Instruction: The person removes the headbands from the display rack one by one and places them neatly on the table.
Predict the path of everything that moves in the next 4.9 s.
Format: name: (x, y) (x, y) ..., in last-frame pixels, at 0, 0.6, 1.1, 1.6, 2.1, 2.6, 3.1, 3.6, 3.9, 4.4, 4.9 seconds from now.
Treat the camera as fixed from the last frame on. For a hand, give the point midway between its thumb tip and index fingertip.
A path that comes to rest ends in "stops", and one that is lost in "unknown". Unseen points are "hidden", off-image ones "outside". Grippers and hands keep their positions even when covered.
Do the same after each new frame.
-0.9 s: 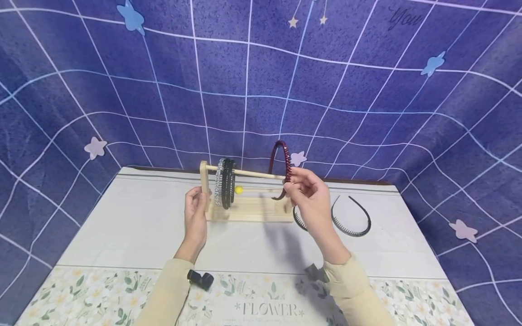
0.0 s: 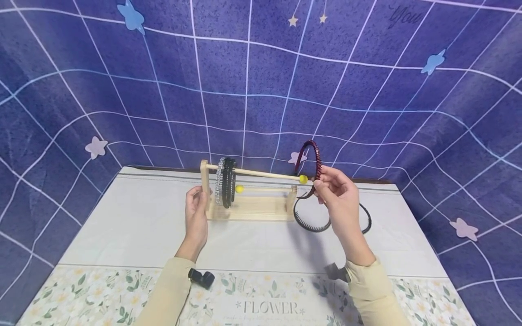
dark red toothed headband: (316, 155) (329, 164) (338, 176) (353, 181) (362, 187) (375, 192) (383, 206) (383, 221) (388, 227) (391, 232) (393, 235)
right hand: (311, 176) (323, 190) (335, 203) (353, 209) (364, 213) (380, 212) (392, 222) (395, 231) (401, 234) stops

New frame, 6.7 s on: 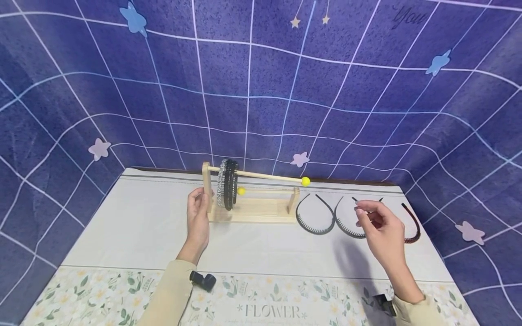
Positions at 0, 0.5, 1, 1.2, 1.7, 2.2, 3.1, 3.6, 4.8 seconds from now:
dark gray toothed headband: (234, 183) (234, 183) (234, 183) (234, 183) (234, 183) (234, 183) (234, 177) (241, 171) (264, 162)
right hand: (352, 207) (324, 199) (290, 194) (277, 195) (248, 194) (231, 192) (225, 191) (234, 188) (258, 177)

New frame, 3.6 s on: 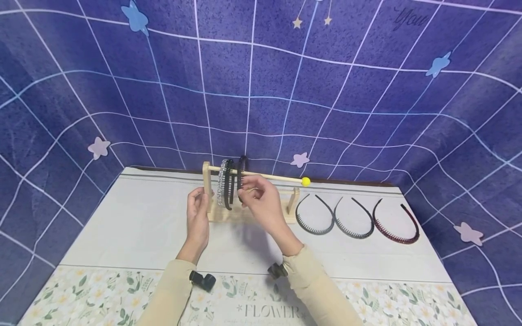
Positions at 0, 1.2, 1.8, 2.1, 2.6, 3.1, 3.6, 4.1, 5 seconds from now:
dark gray toothed headband: (241, 171) (265, 162) (289, 158) (299, 157) (310, 162) (317, 175) (324, 196) (322, 227) (311, 282)
right hand: (234, 187) (259, 177) (281, 174) (292, 173) (304, 178) (316, 193) (330, 215) (338, 240) (331, 283)

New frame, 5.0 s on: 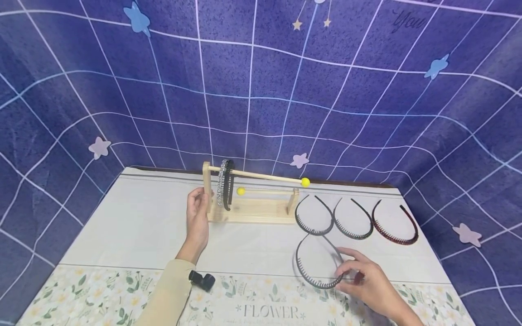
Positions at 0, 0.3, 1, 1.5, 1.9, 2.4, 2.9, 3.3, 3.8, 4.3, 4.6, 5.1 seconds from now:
right hand: (330, 283) (329, 286) (327, 285) (317, 259) (307, 235) (288, 216) (265, 202) (249, 196) (228, 190) (220, 188) (220, 189) (225, 186)

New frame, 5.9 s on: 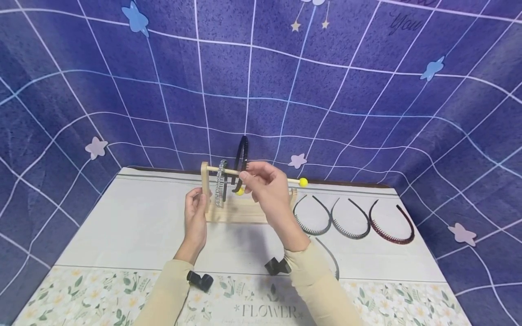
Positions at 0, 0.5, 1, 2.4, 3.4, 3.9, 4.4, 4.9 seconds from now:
black toothed headband: (244, 155) (263, 145) (283, 142) (342, 157) (346, 206) (357, 234) (359, 266) (360, 284)
right hand: (237, 172) (254, 166) (273, 163) (332, 180) (352, 227) (368, 251) (376, 274) (379, 286)

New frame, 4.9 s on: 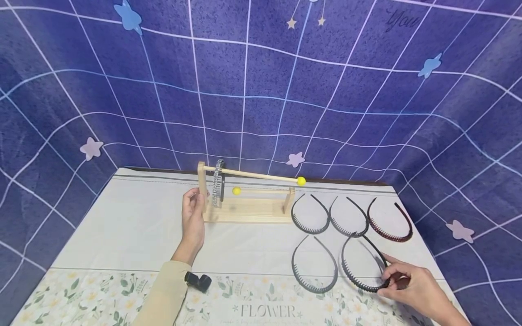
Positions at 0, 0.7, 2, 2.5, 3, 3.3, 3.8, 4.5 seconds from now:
black toothed headband: (358, 283) (358, 295) stops
right hand: (377, 285) (370, 294) (329, 236) (292, 224) (261, 214) (240, 208) (220, 194) (209, 190)

